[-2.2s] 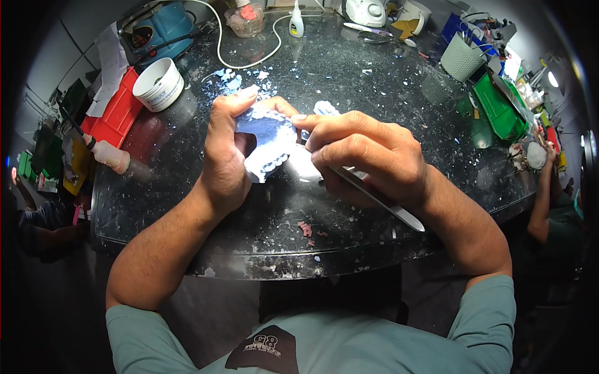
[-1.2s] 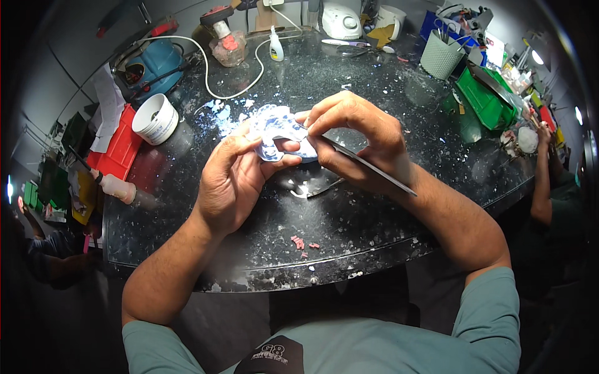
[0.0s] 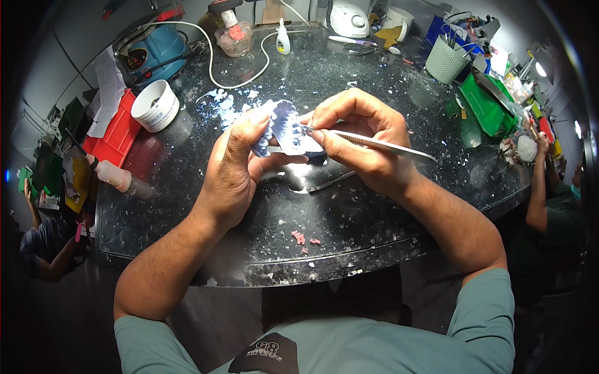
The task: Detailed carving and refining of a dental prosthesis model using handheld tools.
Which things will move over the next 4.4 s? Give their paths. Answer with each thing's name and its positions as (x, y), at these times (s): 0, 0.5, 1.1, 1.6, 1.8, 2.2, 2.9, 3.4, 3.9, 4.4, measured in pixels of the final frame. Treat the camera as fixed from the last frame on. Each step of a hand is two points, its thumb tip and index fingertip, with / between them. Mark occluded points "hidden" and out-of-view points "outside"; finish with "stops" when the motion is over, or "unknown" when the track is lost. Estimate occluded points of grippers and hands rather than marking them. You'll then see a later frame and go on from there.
steel scalpel: (369, 142) (369, 141) (369, 142) (375, 133) (375, 132) (375, 132) (371, 135) (373, 136) (374, 135) (373, 143)
left hand: (251, 109)/(285, 112) (252, 111)/(280, 109) (249, 112)/(279, 114) (238, 105)/(272, 111) (235, 105)/(270, 111) (234, 106)/(269, 110) (230, 115)/(276, 113) (234, 114)/(278, 116) (235, 106)/(267, 110) (232, 106)/(271, 114)
right hand: (319, 138)/(319, 122) (319, 140)/(318, 124) (318, 142)/(320, 132) (327, 132)/(330, 120) (326, 133)/(329, 119) (324, 133)/(326, 118) (322, 139)/(322, 125) (322, 141)/(322, 129) (323, 140)/(324, 125) (321, 147)/(322, 134)

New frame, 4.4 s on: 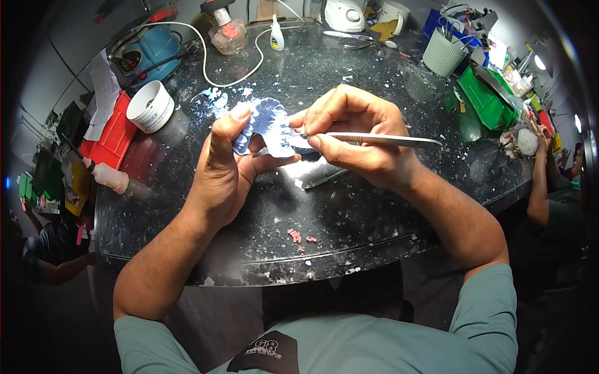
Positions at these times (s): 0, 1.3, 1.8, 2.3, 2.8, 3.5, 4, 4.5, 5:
blue upper dental cast: (266, 125) (271, 128) (275, 128) (272, 124) (258, 122) (258, 119) (252, 110) (241, 106) (244, 103)
steel scalpel: (369, 138) (366, 132) (364, 133) (366, 136) (366, 131) (368, 128) (367, 122) (428, 61) (376, 51)
left hand: (224, 104)/(266, 111) (246, 111)/(270, 114) (253, 112)/(271, 107) (244, 108)/(267, 108) (227, 105)/(273, 106) (272, 126)/(272, 92) (255, 110)/(259, 93) (218, 93)/(254, 84) (227, 86)/(263, 80)
right hand: (315, 143)/(316, 130) (310, 141)/(313, 132) (311, 139)/(314, 130) (315, 143)/(315, 129) (320, 134)/(321, 121) (322, 121)/(323, 107) (325, 112)/(327, 101) (383, 37)/(384, 31) (351, 40)/(350, 35)

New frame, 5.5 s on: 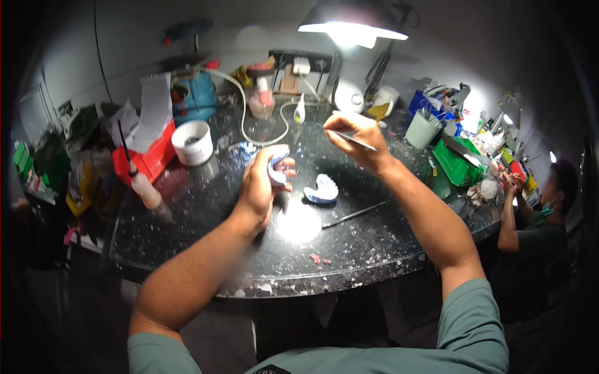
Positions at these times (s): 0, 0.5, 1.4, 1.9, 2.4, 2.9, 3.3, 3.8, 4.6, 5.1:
blue upper dental cast: (277, 166) (284, 168) (301, 187) (303, 182) (305, 186) (307, 185) (305, 185) (303, 186) (303, 195) (300, 193)
steel scalpel: (351, 139) (382, 166) (354, 212) (357, 210) (348, 222) (349, 223) (350, 220) (360, 210) (356, 219) (358, 215)
left hand: (269, 144)/(286, 145) (297, 163)/(298, 157) (318, 191)/(318, 168) (323, 190)/(320, 164) (325, 196)/(318, 163) (328, 196)/(317, 165) (326, 194)/(317, 165) (326, 198)/(312, 163) (315, 203)/(323, 180) (310, 201)/(320, 180)
right hand: (332, 129)/(331, 124) (358, 157)/(359, 151) (335, 206)/(345, 195) (332, 202)/(336, 191) (328, 221)/(328, 205) (328, 218)/(327, 204) (329, 214)/(329, 201) (333, 202)/(339, 191) (331, 211)/(333, 202) (333, 208)/(337, 198)

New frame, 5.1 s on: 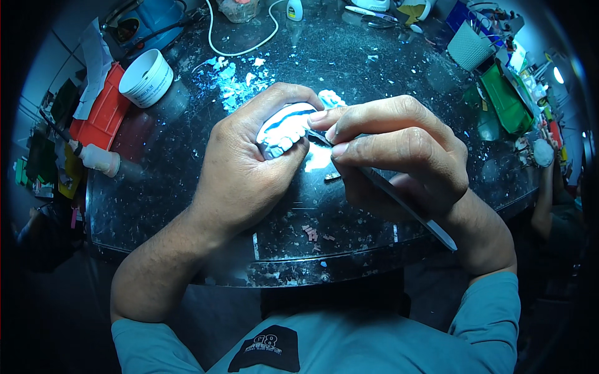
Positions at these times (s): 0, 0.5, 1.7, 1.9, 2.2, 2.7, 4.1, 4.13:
blue upper dental cast: (285, 129) (289, 131) (284, 134) (286, 134) (286, 134) (285, 136) (286, 148) (286, 149)
steel scalpel: (386, 185) (379, 190) (376, 193) (376, 197) (378, 195) (376, 201) (383, 206) (382, 206)
left hand: (302, 142)/(319, 105) (300, 145)/(316, 113) (289, 142)/(313, 100) (293, 139)/(315, 99) (296, 142)/(314, 100) (291, 144)/(315, 106) (278, 162)/(307, 128) (278, 162)/(307, 128)
right hand: (338, 162)/(343, 150) (337, 164)/(338, 160) (333, 168)/(337, 160) (333, 169)/(337, 163) (333, 171)/(337, 161) (332, 169)/(332, 163) (331, 177)/(332, 166) (331, 177)/(331, 166)

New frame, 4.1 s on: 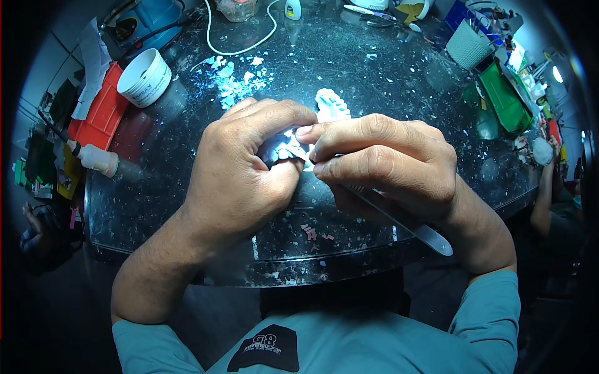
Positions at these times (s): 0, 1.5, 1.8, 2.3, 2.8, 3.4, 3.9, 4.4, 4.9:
blue upper dental cast: (285, 147) (280, 141) (285, 137) (286, 116) (295, 141) (292, 155) (293, 159) (291, 159) (284, 122)
steel scalpel: (382, 204) (377, 206) (390, 193) (388, 184) (391, 177) (397, 147) (398, 149) (400, 151) (390, 174)
left hand: (277, 160)/(306, 126) (297, 153)/(308, 127) (266, 110)/(305, 103) (251, 75)/(312, 86) (255, 74)/(322, 111) (252, 67)/(317, 125) (255, 63)/(310, 124) (255, 64)/(309, 120) (293, 135)/(326, 95)
right hand: (329, 175)/(330, 164) (330, 178)/(334, 172) (336, 162)/(351, 153) (334, 146)/(339, 135) (336, 139)/(338, 129) (343, 152)/(344, 128) (346, 149)/(341, 131) (344, 151)/(338, 131) (341, 140)/(346, 133)

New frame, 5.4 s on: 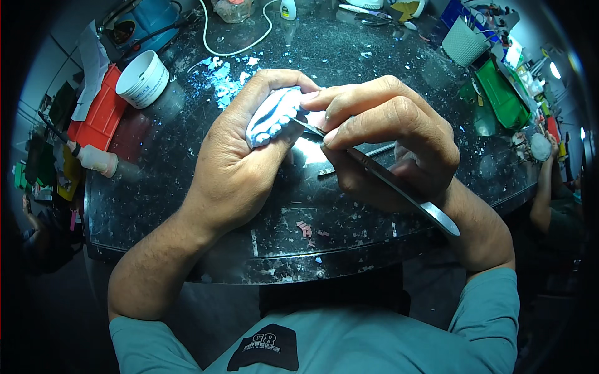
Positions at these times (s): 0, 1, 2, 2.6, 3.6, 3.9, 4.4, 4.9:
blue upper dental cast: (274, 117) (291, 136) (281, 140) (283, 140) (282, 135) (280, 136) (279, 134) (286, 107)
steel scalpel: (376, 170) (396, 139) (383, 139) (385, 134) (389, 136) (390, 139) (386, 140) (408, 107)
left hand: (291, 132)/(316, 87) (253, 76)/(326, 114) (262, 81)/(315, 120) (266, 85)/(314, 125) (263, 80)/(302, 122) (262, 79)/(300, 120) (262, 80)/(299, 120) (232, 88)/(286, 79)
right hand: (328, 150)/(334, 133) (334, 128)/(337, 113) (321, 138)/(322, 123) (323, 135)/(327, 124) (329, 134)/(334, 126) (328, 138)/(333, 129) (321, 144)/(328, 132) (356, 92)/(358, 83)

